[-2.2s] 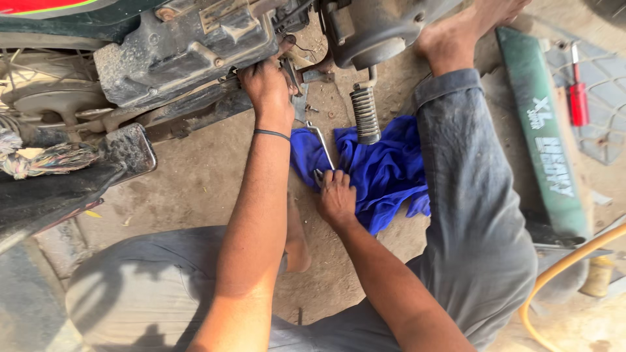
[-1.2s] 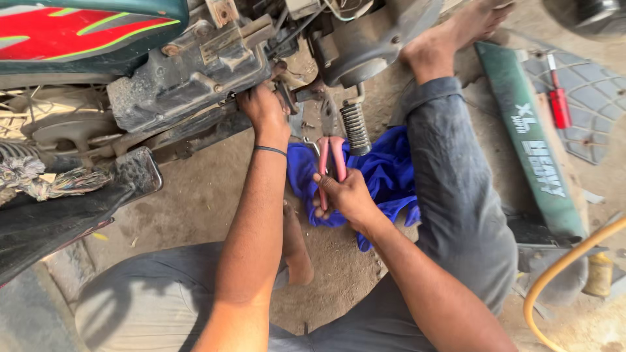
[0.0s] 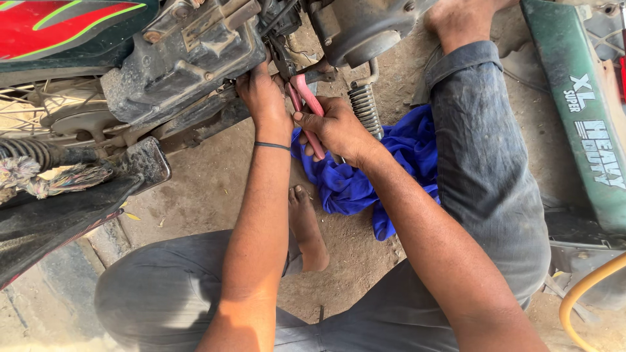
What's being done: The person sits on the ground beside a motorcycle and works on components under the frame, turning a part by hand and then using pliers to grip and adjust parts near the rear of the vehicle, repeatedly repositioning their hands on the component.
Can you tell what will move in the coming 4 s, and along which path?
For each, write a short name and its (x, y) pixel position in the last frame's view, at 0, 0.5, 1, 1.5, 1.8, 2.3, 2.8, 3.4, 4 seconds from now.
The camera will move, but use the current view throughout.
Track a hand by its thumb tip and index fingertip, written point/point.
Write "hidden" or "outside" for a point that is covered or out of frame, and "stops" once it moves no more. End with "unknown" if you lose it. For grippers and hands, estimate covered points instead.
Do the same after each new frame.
pink-handled pliers: (299, 98) (294, 98) (288, 99) (286, 100) (286, 98) (281, 98) (289, 99) (293, 114) (307, 173)
left hand: (258, 53)/(263, 47) (284, 66)/(284, 54) (281, 67)/(270, 57) (287, 76)/(274, 50) (280, 74)/(271, 61) (301, 73)/(265, 44) (290, 81)/(264, 55) (288, 72)/(279, 61) (284, 52)/(283, 48)
right hand: (295, 117)/(297, 118) (297, 116)/(296, 118) (293, 120)/(288, 124) (294, 120)/(283, 128) (289, 123)/(284, 126) (288, 128)/(281, 128) (295, 130)/(287, 130) (293, 151)/(291, 149) (309, 100)/(306, 84)

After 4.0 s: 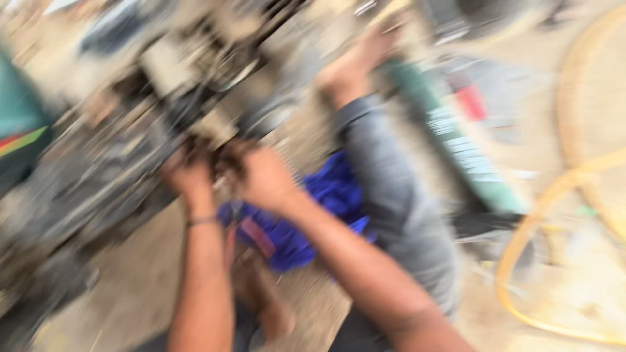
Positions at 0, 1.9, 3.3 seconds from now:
folded banknotes: hidden (283, 248) (256, 268)
left hand: (200, 135)/(199, 131) (263, 315)/(248, 255) (240, 282)/(241, 271)
right hand: (228, 174)/(222, 161) (290, 231)/(289, 238) (264, 260)/(281, 259)

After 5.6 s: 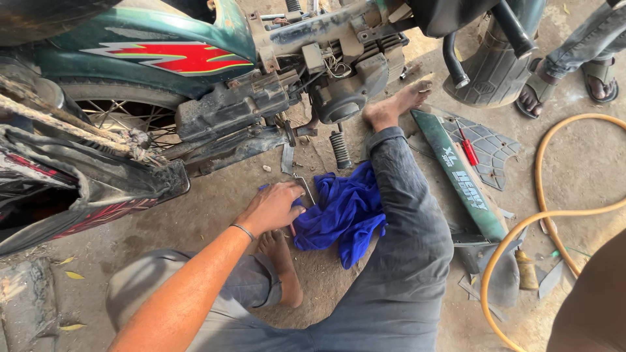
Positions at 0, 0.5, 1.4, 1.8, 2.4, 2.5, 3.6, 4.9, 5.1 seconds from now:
folded banknotes: hidden hidden (402, 169) (424, 163) hidden hidden hidden hidden hidden
left hand: (302, 210)/(300, 196) (304, 211)/(301, 198) (303, 213)/(301, 200) (300, 215)/(299, 202) (301, 212)/(301, 198) (302, 214)/(301, 199) (290, 201)/(288, 185) (289, 132)/(276, 117) (280, 123)/(277, 121)

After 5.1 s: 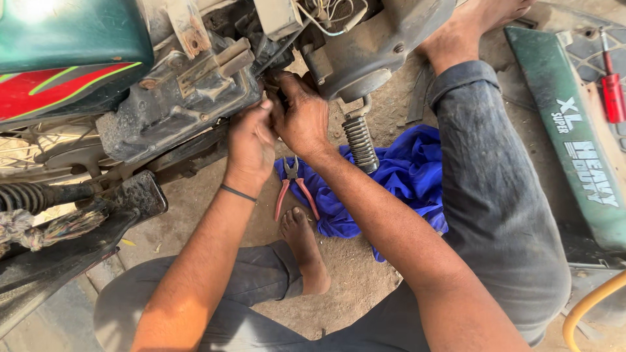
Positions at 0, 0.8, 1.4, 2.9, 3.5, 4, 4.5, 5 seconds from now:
left hand: (265, 106)/(263, 97) (260, 107)/(263, 94) (259, 106)/(262, 84) (274, 109)/(264, 90) (250, 106)/(260, 97) (262, 96)/(271, 92) stops
right hand: (272, 96)/(275, 78) (269, 96)/(268, 76) (272, 93)/(274, 78) (266, 83)/(273, 75) (259, 88)/(272, 88) (269, 86)/(274, 79) (264, 90)/(265, 79) (269, 81)/(269, 81)

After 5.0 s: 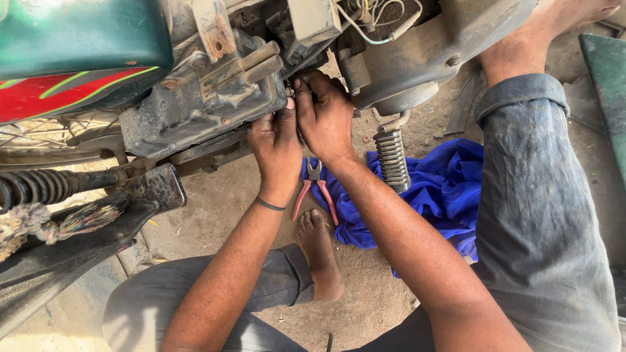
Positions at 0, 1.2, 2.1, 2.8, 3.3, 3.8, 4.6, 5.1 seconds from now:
left hand: (288, 103)/(294, 100) (283, 111)/(288, 112) (290, 106)/(290, 102) (282, 105)/(284, 98) (284, 104)/(287, 98) (294, 99)/(297, 107) (284, 81)/(281, 73) (284, 86)/(284, 79)

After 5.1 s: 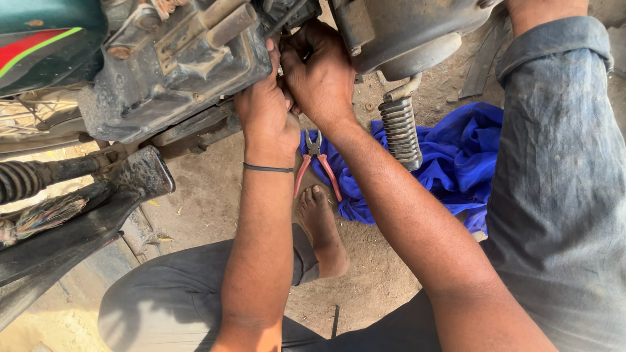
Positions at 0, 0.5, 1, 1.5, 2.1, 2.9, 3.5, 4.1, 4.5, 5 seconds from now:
left hand: (270, 49)/(271, 40) (275, 45)/(267, 33) (278, 49)/(274, 40) (298, 78)/(286, 62) (297, 75)/(279, 56) (295, 68)/(288, 58) (287, 72)/(277, 55) (289, 71)/(285, 56) (290, 66)/(296, 62) (273, 50)/(275, 35)
right hand: (285, 43)/(293, 47) (286, 47)/(296, 49) (290, 46)/(299, 41) (292, 55)/(294, 50) (286, 60)/(283, 49) (287, 54)/(299, 35) (286, 60)/(294, 55) (286, 51)/(292, 53) (275, 57)/(280, 46) (291, 50)/(283, 39)

